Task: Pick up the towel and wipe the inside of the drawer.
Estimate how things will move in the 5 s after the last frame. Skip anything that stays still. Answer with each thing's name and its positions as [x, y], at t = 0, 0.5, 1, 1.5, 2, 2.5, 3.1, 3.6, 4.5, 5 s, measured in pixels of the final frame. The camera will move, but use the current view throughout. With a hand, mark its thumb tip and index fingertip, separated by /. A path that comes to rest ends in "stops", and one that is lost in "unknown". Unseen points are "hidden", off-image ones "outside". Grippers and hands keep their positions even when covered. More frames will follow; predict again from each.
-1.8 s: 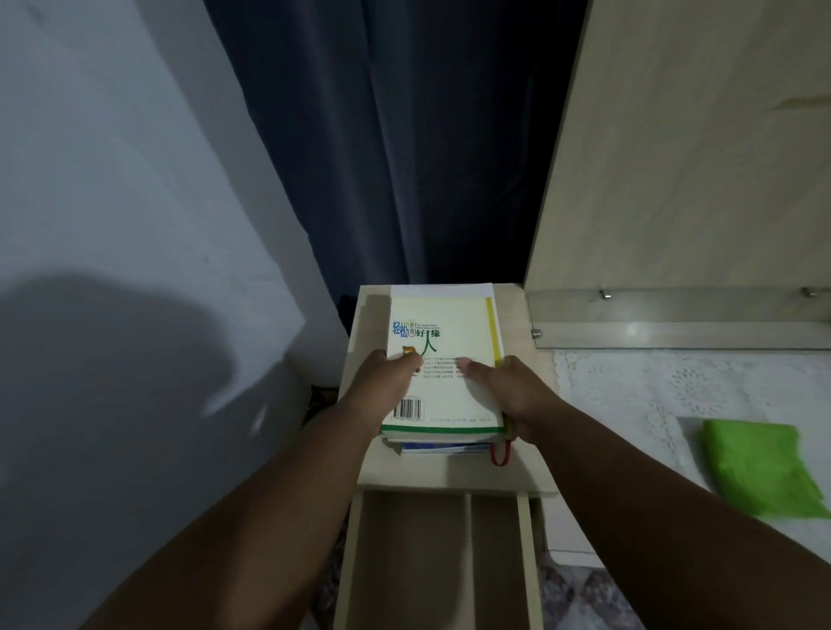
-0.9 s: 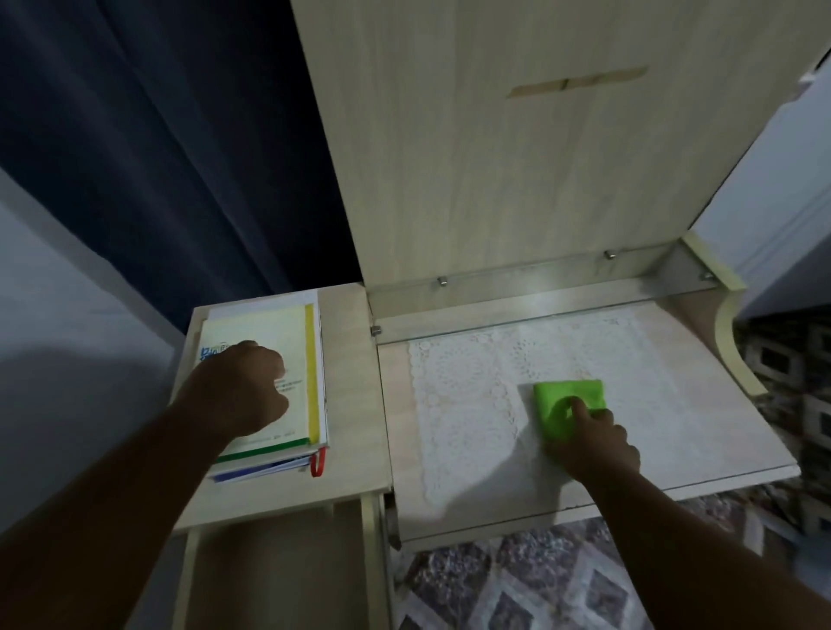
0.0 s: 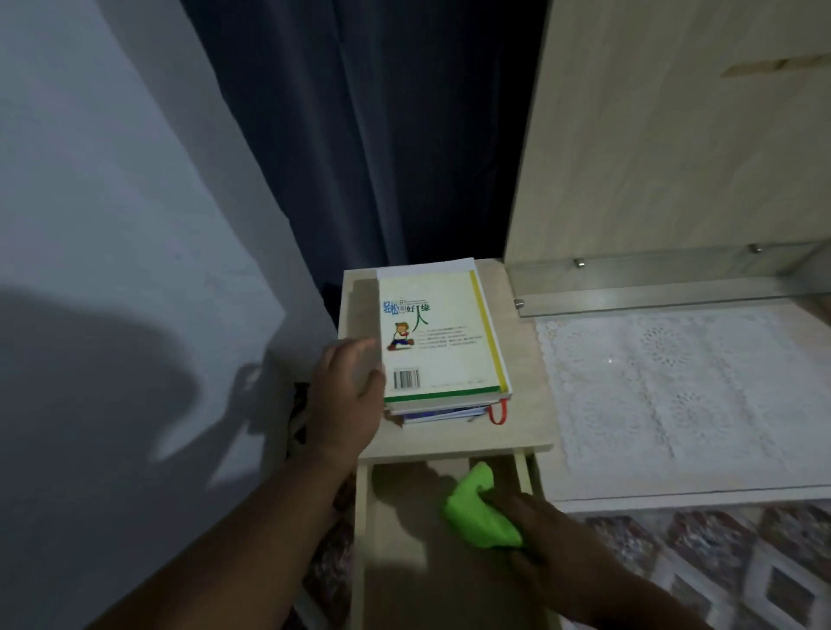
green towel: [478, 512] [430, 477] [420, 484] [410, 491] [435, 492] [427, 526] [399, 568] [431, 584] [407, 499] [371, 482]
left hand: [376, 364]/[372, 341] [396, 394]/[372, 347] [395, 397]/[371, 347] [396, 398]/[374, 346] [392, 393]/[374, 346] [390, 397]/[374, 349] [389, 390]/[372, 347] stops
right hand: [504, 547]/[475, 481] [429, 533]/[413, 490] [423, 485]/[432, 465] [421, 516]/[428, 471] [448, 516]/[455, 463] [452, 568]/[431, 499] [435, 590]/[398, 550] [471, 593]/[425, 558] [424, 547]/[415, 495] [382, 464]/[376, 471]

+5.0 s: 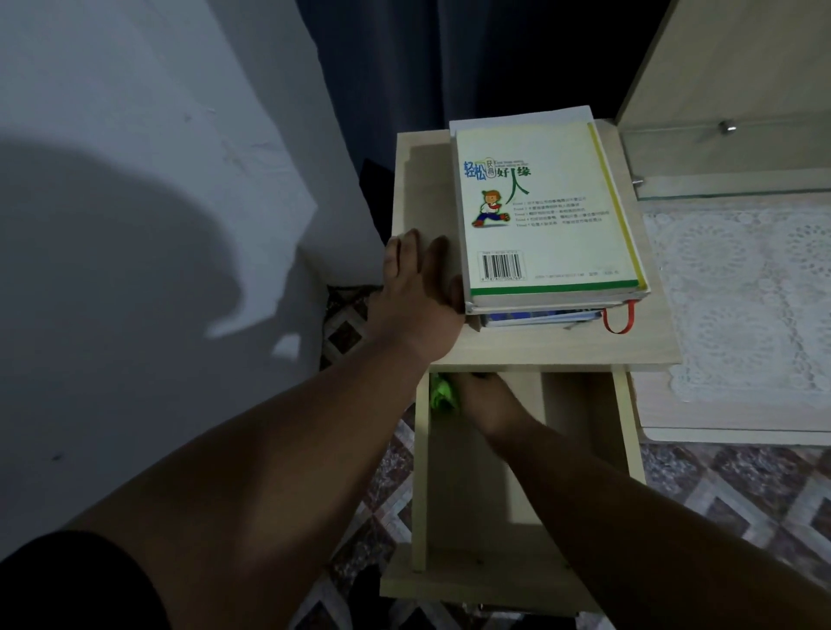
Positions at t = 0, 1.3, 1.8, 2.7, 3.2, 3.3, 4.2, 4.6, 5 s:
green towel: [443, 394] [437, 447] [435, 392] [493, 553] [476, 538] [466, 548] [558, 539] [623, 495] [615, 390]
left hand: [459, 283]/[439, 232] [456, 284]/[437, 232] [457, 284]/[439, 234] [467, 299]/[439, 244] [462, 302]/[443, 250] [465, 304]/[444, 249] [401, 306]/[401, 283] [706, 551]/[638, 475] [642, 397]/[612, 377]
right hand: [443, 373]/[435, 380] [386, 492]/[434, 432] [409, 412]/[439, 377] outside/[477, 556] outside/[464, 554] outside/[465, 554] [575, 597]/[569, 569] [666, 477]/[649, 489] [674, 484]/[693, 370]

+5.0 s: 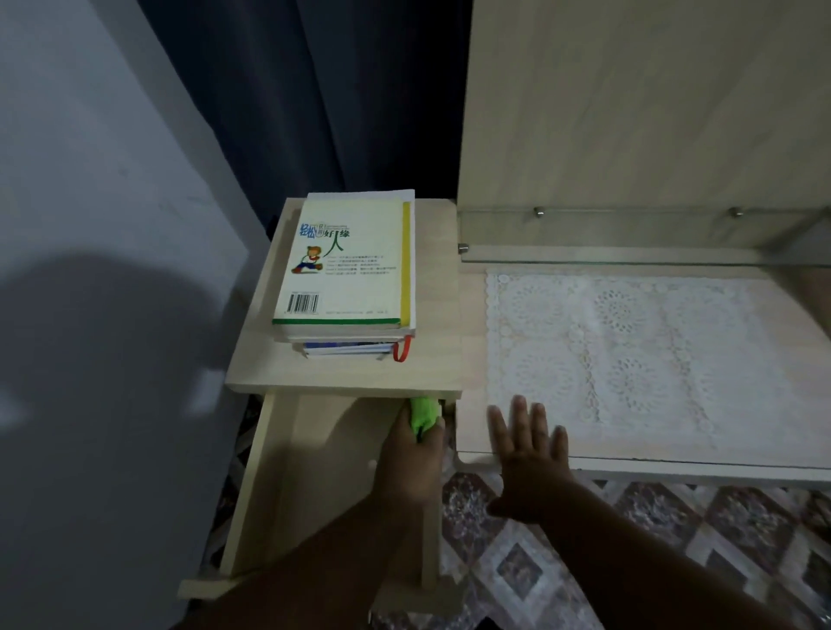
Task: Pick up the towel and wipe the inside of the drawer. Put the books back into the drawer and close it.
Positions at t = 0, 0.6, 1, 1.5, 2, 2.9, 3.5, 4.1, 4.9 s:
green towel: [425, 414] [420, 466] [416, 473] [420, 414] [420, 414] [518, 428] [527, 384] [506, 389] [506, 389]
stack of books with cream cover: [351, 262] [351, 262] [351, 262] [351, 262] [351, 262] [351, 262] [351, 262] [350, 264] [284, 542]
left hand: [440, 420]/[428, 404] [435, 486]/[431, 446] [430, 512]/[417, 461] [433, 430]/[427, 416] [431, 428]/[429, 413] [509, 415]/[498, 407] [265, 357]/[271, 349] [312, 258]/[321, 291] [244, 533]/[277, 529]
right hand: [482, 504]/[500, 402] [491, 502]/[503, 403] [492, 504]/[502, 404] [491, 506]/[502, 404] [491, 504]/[502, 404] [536, 440]/[521, 440] [513, 445]/[514, 402] [358, 271]/[382, 299] [271, 586]/[300, 544]

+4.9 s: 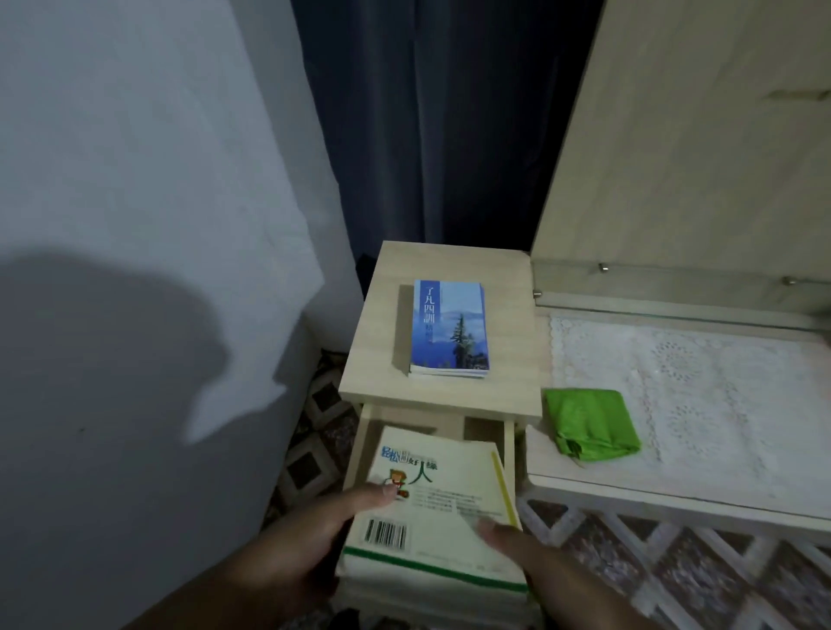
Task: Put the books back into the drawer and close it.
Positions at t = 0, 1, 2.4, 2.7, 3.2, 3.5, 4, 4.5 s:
stack of books with cream cover: [435, 509] [431, 490] [456, 424] [456, 424] [456, 424] hidden hidden hidden
blue books with tree cover: [449, 326] [449, 326] [429, 491] [429, 494] [431, 490] [431, 490] hidden hidden
wooden upper drawer: [439, 435] [439, 435] [439, 435] [439, 435] [430, 501] [431, 473] [441, 421] [437, 421]
left hand: [396, 502]/[413, 505] [399, 505]/[390, 504] [410, 508]/[404, 495] [414, 506]/[401, 498] [415, 598]/[417, 511] [438, 497]/[424, 405] [439, 416]/[429, 378] [430, 360]/[416, 320]
right hand: [461, 525]/[455, 509] [455, 531]/[458, 529] [445, 508]/[451, 521] [448, 516]/[443, 532] [455, 578]/[455, 494] [471, 552]/[484, 454] [468, 436]/[475, 388] [461, 410]/[467, 361]

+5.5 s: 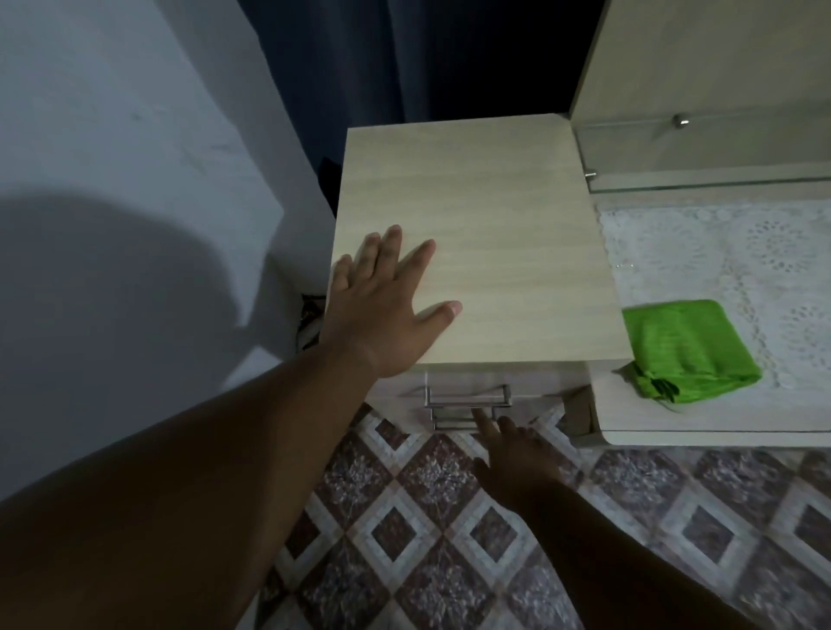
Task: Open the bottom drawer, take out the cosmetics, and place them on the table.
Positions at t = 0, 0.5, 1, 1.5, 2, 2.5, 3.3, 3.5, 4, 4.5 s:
wooden lower drawer: [467, 417] [481, 428] [497, 479] [500, 512] [491, 457] stops
bottle with cream ball cap: hidden hidden [497, 458] [497, 458] [513, 467] [526, 474] [576, 225] stops
left hand: [453, 300]/[427, 236] [451, 301]/[427, 236] [449, 301]/[424, 237] [451, 301]/[425, 239] [451, 299]/[426, 235] [451, 299]/[424, 231] [473, 325]/[398, 230] stops
right hand: [473, 454]/[478, 400] [478, 480]/[474, 451] [484, 511]/[488, 512] [481, 546]/[488, 554] [499, 506]/[501, 469] [403, 393]/[401, 353] [543, 228]/[580, 181] [584, 265]/[605, 246] [478, 476]/[468, 444] [505, 487]/[489, 457]

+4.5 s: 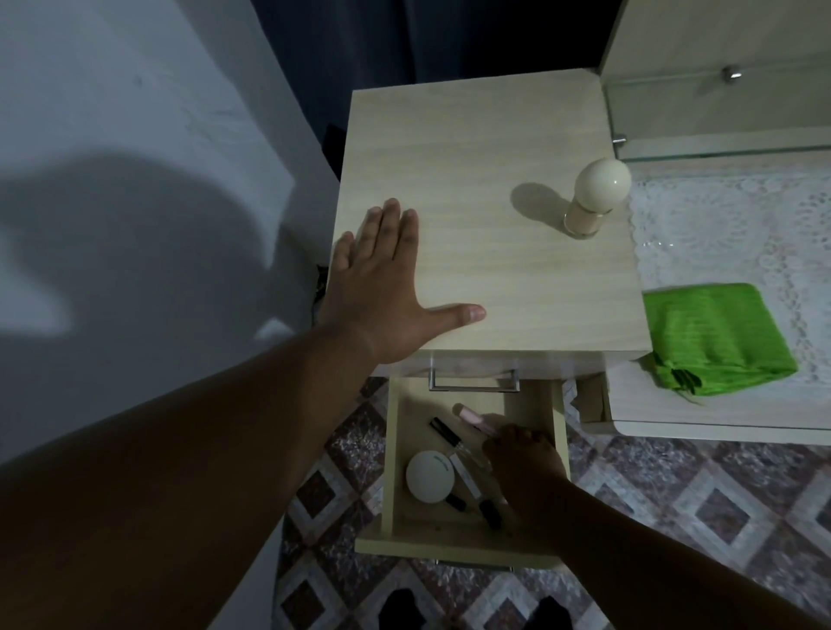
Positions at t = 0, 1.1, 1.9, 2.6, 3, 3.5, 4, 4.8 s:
pink LOVE tube: [478, 422] [504, 250] [560, 220] [553, 222] stops
clear bottle with white cap: hidden [546, 392] [530, 274] [534, 248] stops
slim vials with black caps: [469, 477] [469, 477] [469, 477] [469, 477] [469, 477] [457, 468] [463, 457] hidden
right hand: [512, 468]/[498, 437] [520, 375]/[508, 342] [517, 350]/[529, 267] [467, 404]/[467, 406] [445, 447]/[425, 405] [462, 495]/[458, 442] [467, 497]/[454, 444] [481, 437]/[474, 356]

